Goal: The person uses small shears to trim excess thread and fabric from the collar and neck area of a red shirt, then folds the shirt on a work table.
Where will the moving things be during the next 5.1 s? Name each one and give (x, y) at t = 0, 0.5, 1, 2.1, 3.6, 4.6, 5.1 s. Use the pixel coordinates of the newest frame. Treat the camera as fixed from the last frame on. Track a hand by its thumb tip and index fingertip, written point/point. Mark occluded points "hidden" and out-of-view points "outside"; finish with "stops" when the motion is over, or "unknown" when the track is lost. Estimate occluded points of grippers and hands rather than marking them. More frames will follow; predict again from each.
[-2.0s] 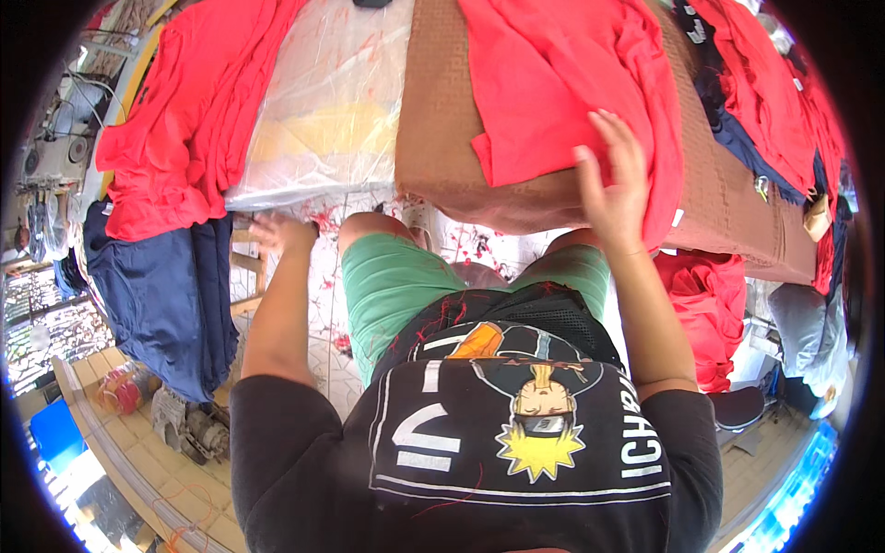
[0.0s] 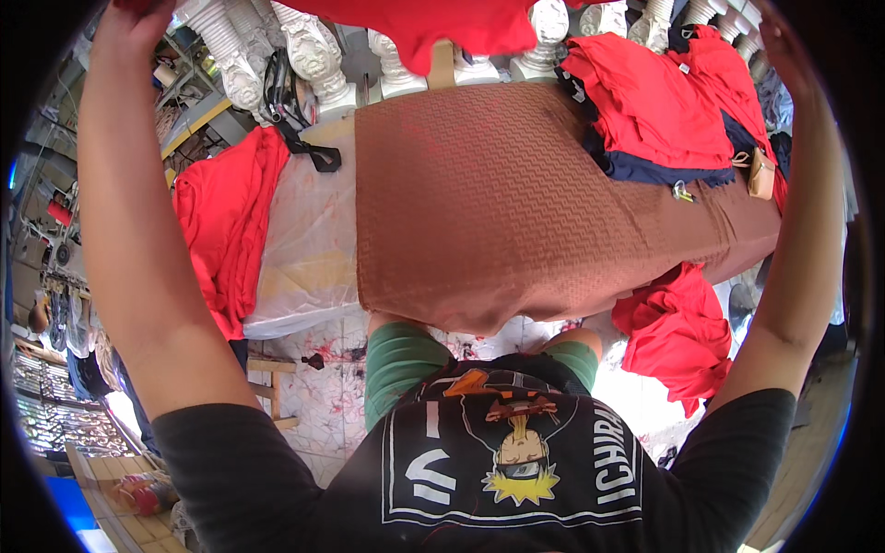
red shirt: hidden hidden (375, 35) (450, 207) (450, 207) (450, 207) hidden
red shirt: (678, 332) (678, 332) (678, 332) (691, 324) (451, 226) (606, 17) (459, 220)

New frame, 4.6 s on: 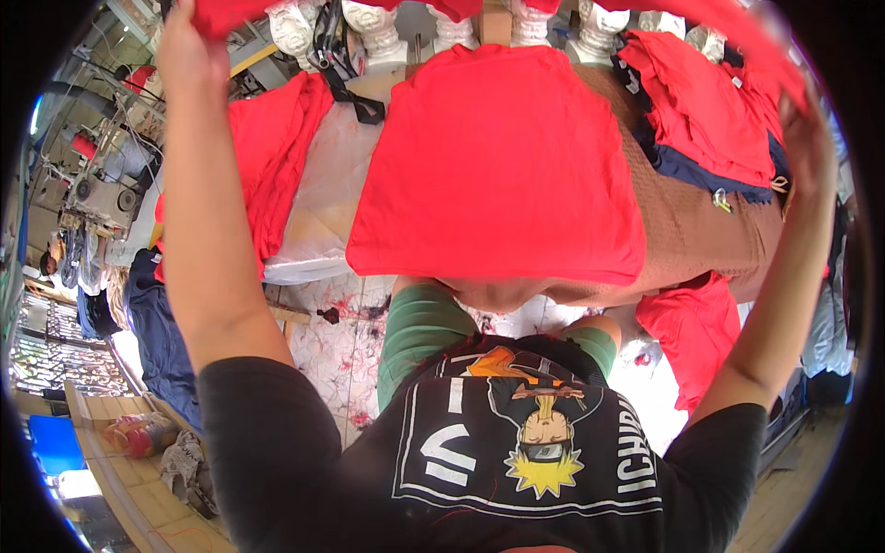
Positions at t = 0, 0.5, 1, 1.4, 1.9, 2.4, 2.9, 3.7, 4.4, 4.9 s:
red shirt: (678, 14) (534, 187) (424, 233) stops
red shirt: (694, 329) (694, 329) (694, 329) (708, 333) (718, 324) (737, 213) (565, 169) (587, 192) (575, 190) (544, 185)
left hand: outside (338, 230)/(341, 230) (390, 222)/(384, 207) (387, 222)/(382, 208) (405, 187)/(405, 175) (687, 184)/(689, 120) (441, 168)/(414, 153) (535, 203)/(534, 182) (329, 238)/(337, 237) (414, 189)/(390, 167)

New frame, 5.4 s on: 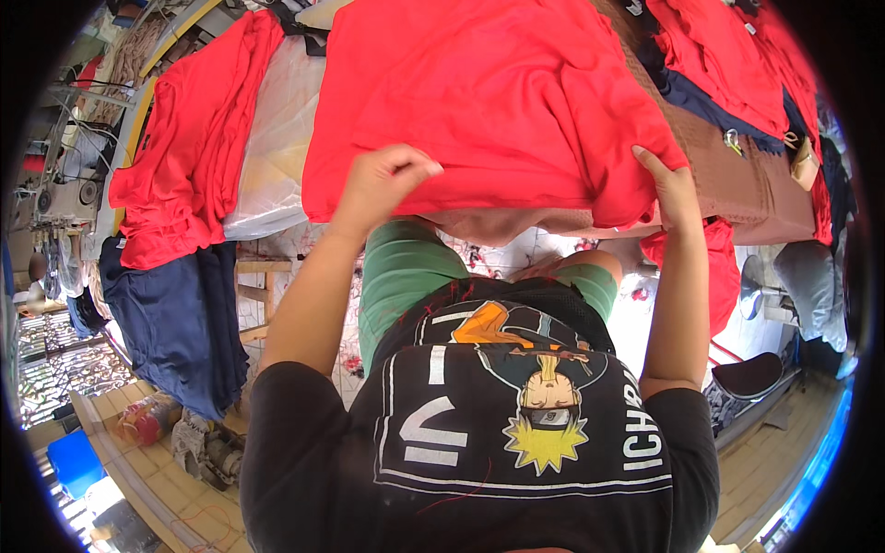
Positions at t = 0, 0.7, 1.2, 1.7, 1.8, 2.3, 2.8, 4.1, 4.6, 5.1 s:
red shirt: (519, 118) (564, 15) (559, 19) outside outside (545, 109) (383, 166) stops
red shirt: (716, 270) (716, 270) (716, 270) (716, 270) (716, 270) (716, 270) (703, 276) (496, 112) (501, 120) (527, 98)

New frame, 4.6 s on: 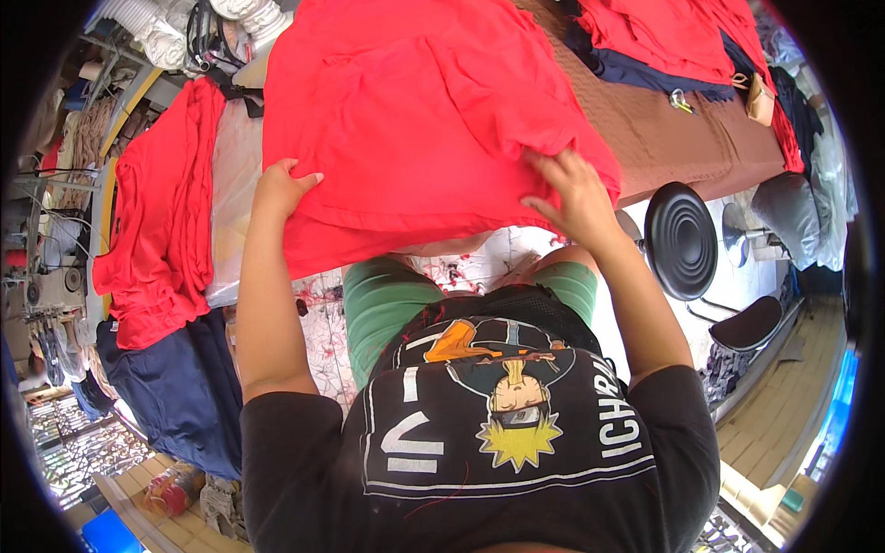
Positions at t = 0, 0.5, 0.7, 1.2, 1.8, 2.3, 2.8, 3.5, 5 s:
red shirt: (442, 145) (454, 120) (470, 88) (525, 70) outside (423, 121) (434, 139) (415, 162) (415, 162)
left hand: (320, 175)/(289, 159) (182, 32)/(200, 24) outside unknown
right hand: (526, 194)/(536, 162) (579, 181)/(588, 196) (675, 130)/(646, 127) unknown

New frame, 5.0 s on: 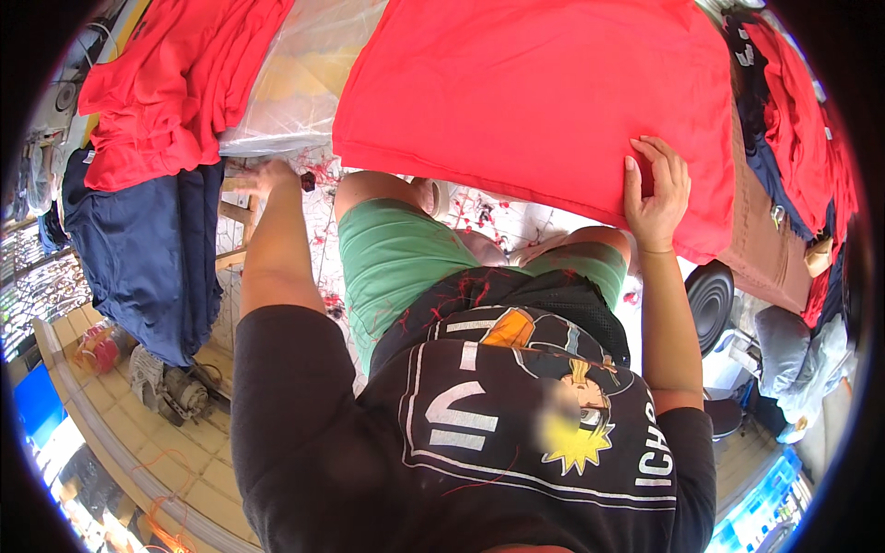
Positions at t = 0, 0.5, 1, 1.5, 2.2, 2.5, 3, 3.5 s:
red shirt: (173, 86) (173, 86) (173, 86) (173, 86) (173, 86) (173, 86) (173, 86) outside
left hand: (286, 162)/(267, 159) (516, 191)/(505, 151) (274, 210)/(254, 204) (328, 189)/(320, 184) (378, 202)/(363, 201) (395, 222)/(373, 208) (304, 70)/(284, 56) unknown
right hand: (630, 157)/(639, 142) (624, 153)/(632, 138) (642, 184)/(646, 167) (637, 333)/(632, 318) outside outside (634, 156)/(635, 151) (627, 121)/(630, 104)

